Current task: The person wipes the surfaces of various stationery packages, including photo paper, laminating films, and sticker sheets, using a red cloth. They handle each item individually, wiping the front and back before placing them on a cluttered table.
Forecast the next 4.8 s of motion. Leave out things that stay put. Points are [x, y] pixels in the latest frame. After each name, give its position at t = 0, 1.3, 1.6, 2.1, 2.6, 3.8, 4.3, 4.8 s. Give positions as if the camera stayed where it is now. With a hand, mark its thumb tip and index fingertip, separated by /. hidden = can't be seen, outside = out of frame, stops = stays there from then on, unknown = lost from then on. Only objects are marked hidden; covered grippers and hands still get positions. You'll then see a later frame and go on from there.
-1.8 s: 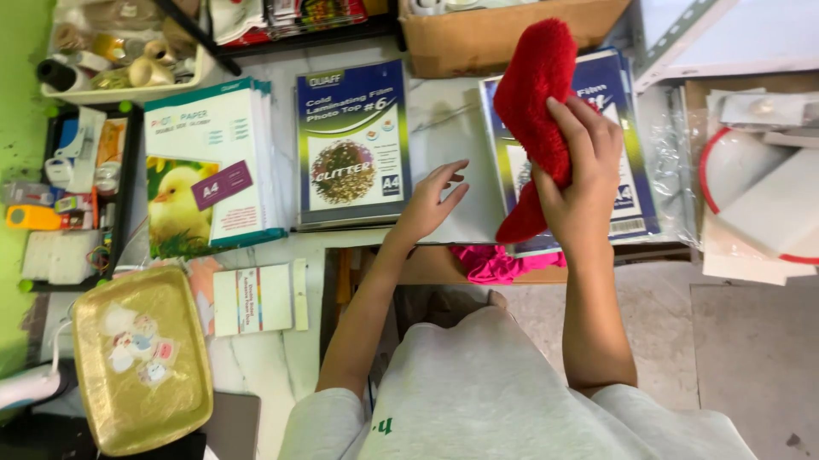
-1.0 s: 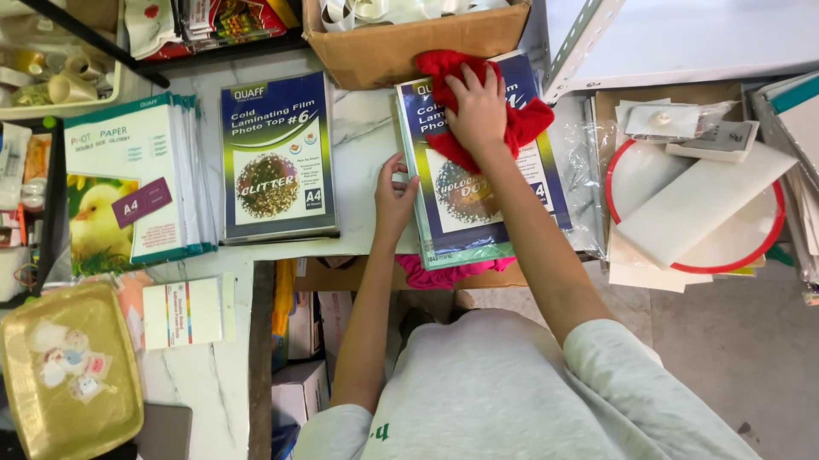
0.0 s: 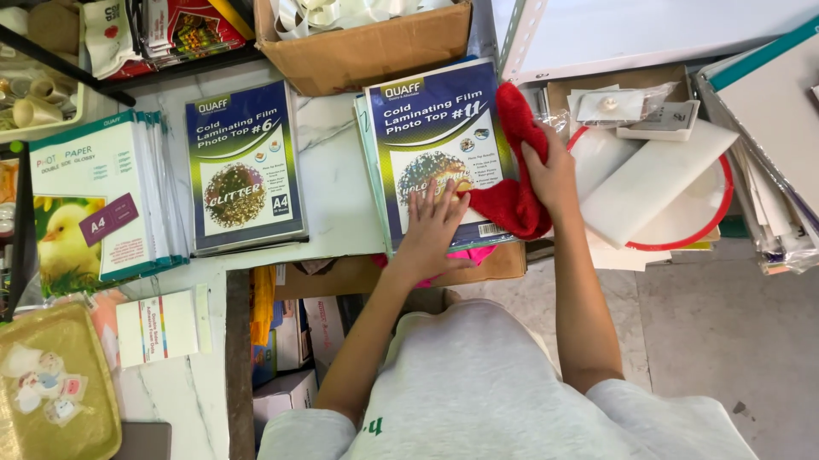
red cloth: [522, 176] [482, 160] [492, 143] [445, 152] [431, 175] [481, 137] [449, 197] [527, 185]
holographic dot #11 laminating film pack: [442, 156] [448, 160] [441, 163] [249, 144] [264, 170] stops
green vinyl inkjet sticker pack: hidden [386, 108] [386, 108] [386, 108] [386, 108] [439, 166] [445, 153] [453, 153]
left hand: [475, 263]/[467, 192] [393, 206]/[392, 190] [388, 204]/[390, 190] [221, 245]/[210, 223] [301, 240]/[285, 216] [401, 205]/[378, 185] [386, 210]/[372, 190] [483, 231]/[462, 185]
right hand: [524, 146]/[535, 120] [439, 146]/[434, 110] [459, 123]/[455, 85] [418, 144]/[397, 111] [395, 178]/[374, 149] [457, 133]/[450, 98] [402, 207]/[388, 179] [517, 199]/[523, 158]

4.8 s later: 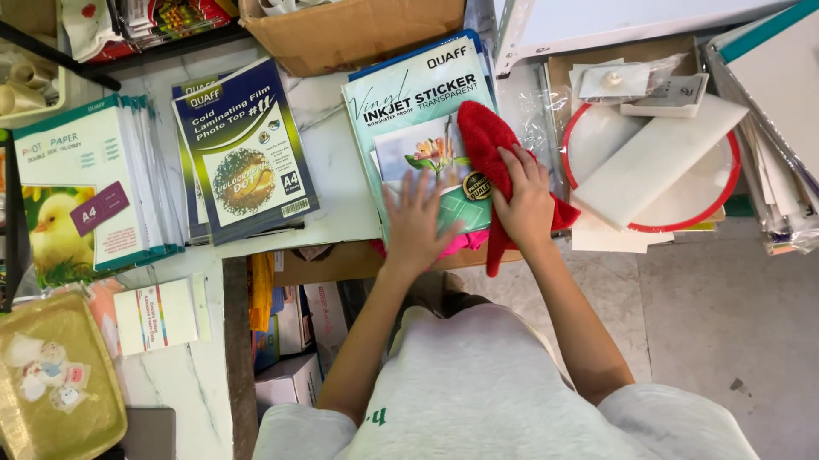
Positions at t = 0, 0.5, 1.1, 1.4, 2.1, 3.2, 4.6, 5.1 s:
red cloth: [505, 176] [547, 160] [581, 114] [418, 187] [472, 118] [320, 218] [432, 122] [472, 98]
green vinyl inkjet sticker pack: [429, 143] [438, 150] [404, 113] [419, 135] [413, 179] [214, 150] [245, 154] [245, 154]
green vinyl inkjet sticker pack: hidden hidden [352, 142] [352, 142] [352, 142] [352, 142] [408, 149] [418, 148]
left hand: [462, 223]/[439, 176] [472, 238]/[463, 197] [365, 158]/[387, 159] [342, 190]/[362, 166] [358, 213]/[377, 197] [227, 219]/[249, 193] [383, 175]/[363, 148] [382, 176]/[366, 151]
right hand: [496, 190]/[501, 149] [558, 150]/[565, 127] [591, 127]/[607, 86] [419, 222]/[391, 185] [438, 109]/[433, 71] [316, 204]/[294, 172] [388, 131]/[371, 96] [439, 96]/[428, 65]

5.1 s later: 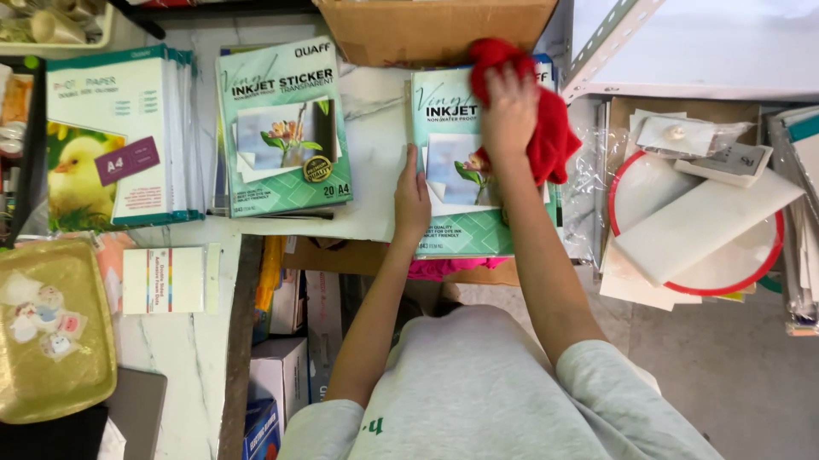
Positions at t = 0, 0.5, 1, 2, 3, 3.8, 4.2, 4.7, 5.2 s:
red cloth: [527, 112] [480, 192] [559, 169] [633, 148] [453, 204] [411, 202] [440, 188] [471, 156] [554, 168]
green vinyl inkjet sticker pack: [484, 160] [490, 153] [494, 153] [459, 113] [464, 151] [287, 133] [294, 129] stops
left hand: [421, 174]/[411, 145] [411, 173]/[397, 151] [455, 176]/[451, 155] [385, 170]/[406, 145] [402, 195]/[404, 179] [305, 212]/[313, 171] [403, 203]/[401, 172] [431, 215]/[426, 185] [461, 240]/[445, 203]
right hand: [494, 104]/[491, 70] [433, 204]/[421, 170] [539, 170]/[537, 130] [606, 184]/[622, 144] [426, 205]/[414, 168] [420, 181]/[406, 142] [414, 174]/[405, 138] [431, 140]/[419, 105] [544, 143]/[552, 108]

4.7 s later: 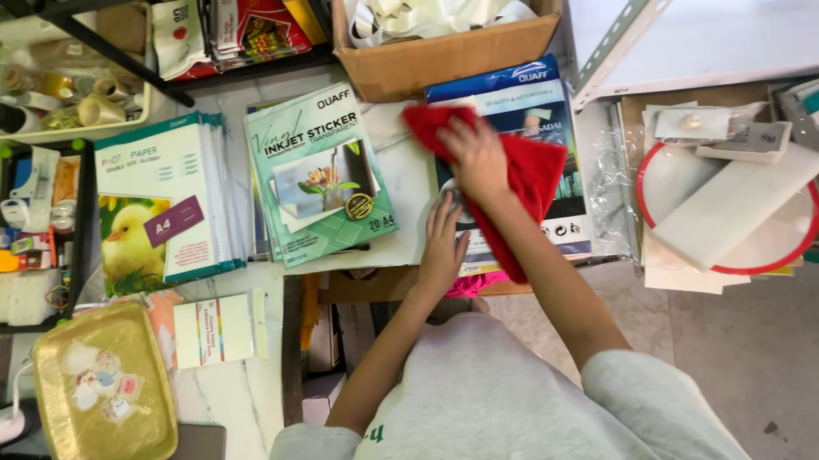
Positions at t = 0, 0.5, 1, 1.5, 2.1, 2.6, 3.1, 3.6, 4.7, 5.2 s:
red cloth: [505, 172] [580, 172] [674, 166] [514, 234] [546, 144] [651, 170] [676, 168] stops
blue calling card paper pack: [512, 166] [515, 164] [553, 167] [501, 170] [482, 187] [496, 173] [502, 174] [495, 184] [483, 192] [472, 196]
left hand: [469, 233]/[460, 206] [504, 254]/[482, 220] [514, 264]/[536, 228] [445, 241]/[449, 225] [440, 240]/[449, 227] [440, 230]/[425, 243] [553, 121]/[558, 97] [533, 98]/[541, 81] [508, 123]/[498, 106] [488, 129]/[491, 120]
right hand: [457, 162]/[443, 132] [568, 149]/[571, 115] [694, 141]/[703, 116] [484, 264]/[461, 227] [499, 139]/[488, 115] [627, 171]/[617, 150] [598, 122]/[609, 111] [589, 154]/[584, 145] [593, 146]/[579, 141] [583, 192]/[567, 188]

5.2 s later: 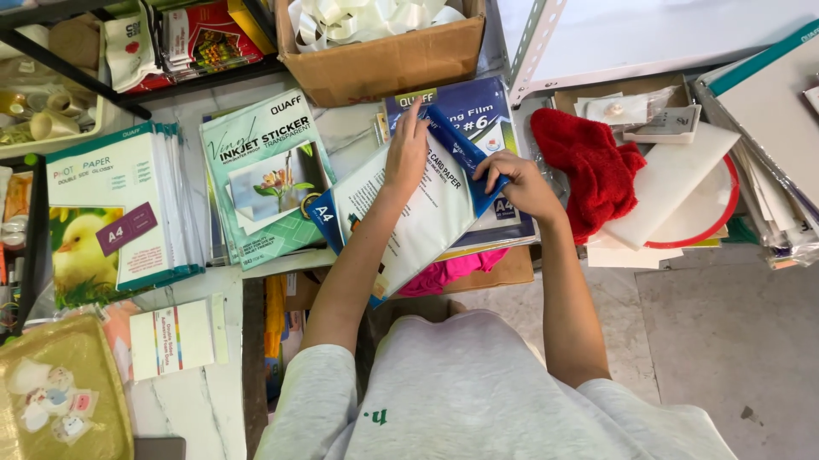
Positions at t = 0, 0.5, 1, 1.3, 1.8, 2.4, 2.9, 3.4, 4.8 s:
red cloth: [591, 169] [591, 169] [591, 169] [591, 169] [591, 169] [591, 169] [591, 169] [591, 169] [613, 185]
blue calling card paper pack: [407, 202] [380, 209] [271, 207] [264, 206] [275, 217] [303, 208] [294, 199] [291, 194] [275, 181]
left hand: [422, 138]/[424, 130] [413, 142]/[412, 120] [295, 154]/[301, 139] [227, 147]/[240, 132] [192, 141]/[216, 128] [222, 155]/[225, 145] [215, 156]/[217, 155] [219, 158]/[201, 158] [418, 206]/[415, 190]
right hand: [509, 191]/[492, 188] [462, 172]/[450, 169] [211, 119]/[185, 110] [193, 170]/[167, 155] [294, 124]/[295, 118] [322, 106]/[329, 112] [317, 113]/[315, 113] [324, 130]/[334, 118] [567, 166]/[573, 135]

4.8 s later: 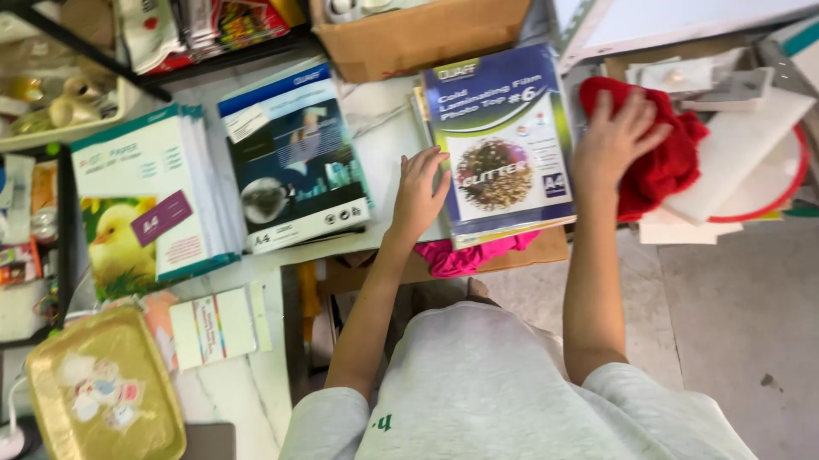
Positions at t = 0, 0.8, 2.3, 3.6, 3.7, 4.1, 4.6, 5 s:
red cloth: [646, 147] [526, 109] [723, 69] [560, 133] [581, 114] [546, 162] [548, 140] [548, 141]
glitter #6 laminating film pack: [499, 141] [532, 120] [526, 120] [521, 167] [518, 168] [521, 164] [372, 96] [311, 159]
left hand: [448, 173]/[445, 157] [487, 156]/[450, 130] [497, 176]/[498, 183] [445, 193]/[452, 180] [444, 194]/[452, 181] [461, 190]/[467, 182] [378, 182]/[374, 161] [336, 215]/[362, 182]
right hand: [598, 129]/[607, 96] [474, 106]/[463, 85] [790, 34]/[766, 12] [511, 130]/[515, 96] [541, 99]/[550, 65] [508, 183]/[510, 147] [527, 150]/[529, 109] [509, 149]/[510, 108]

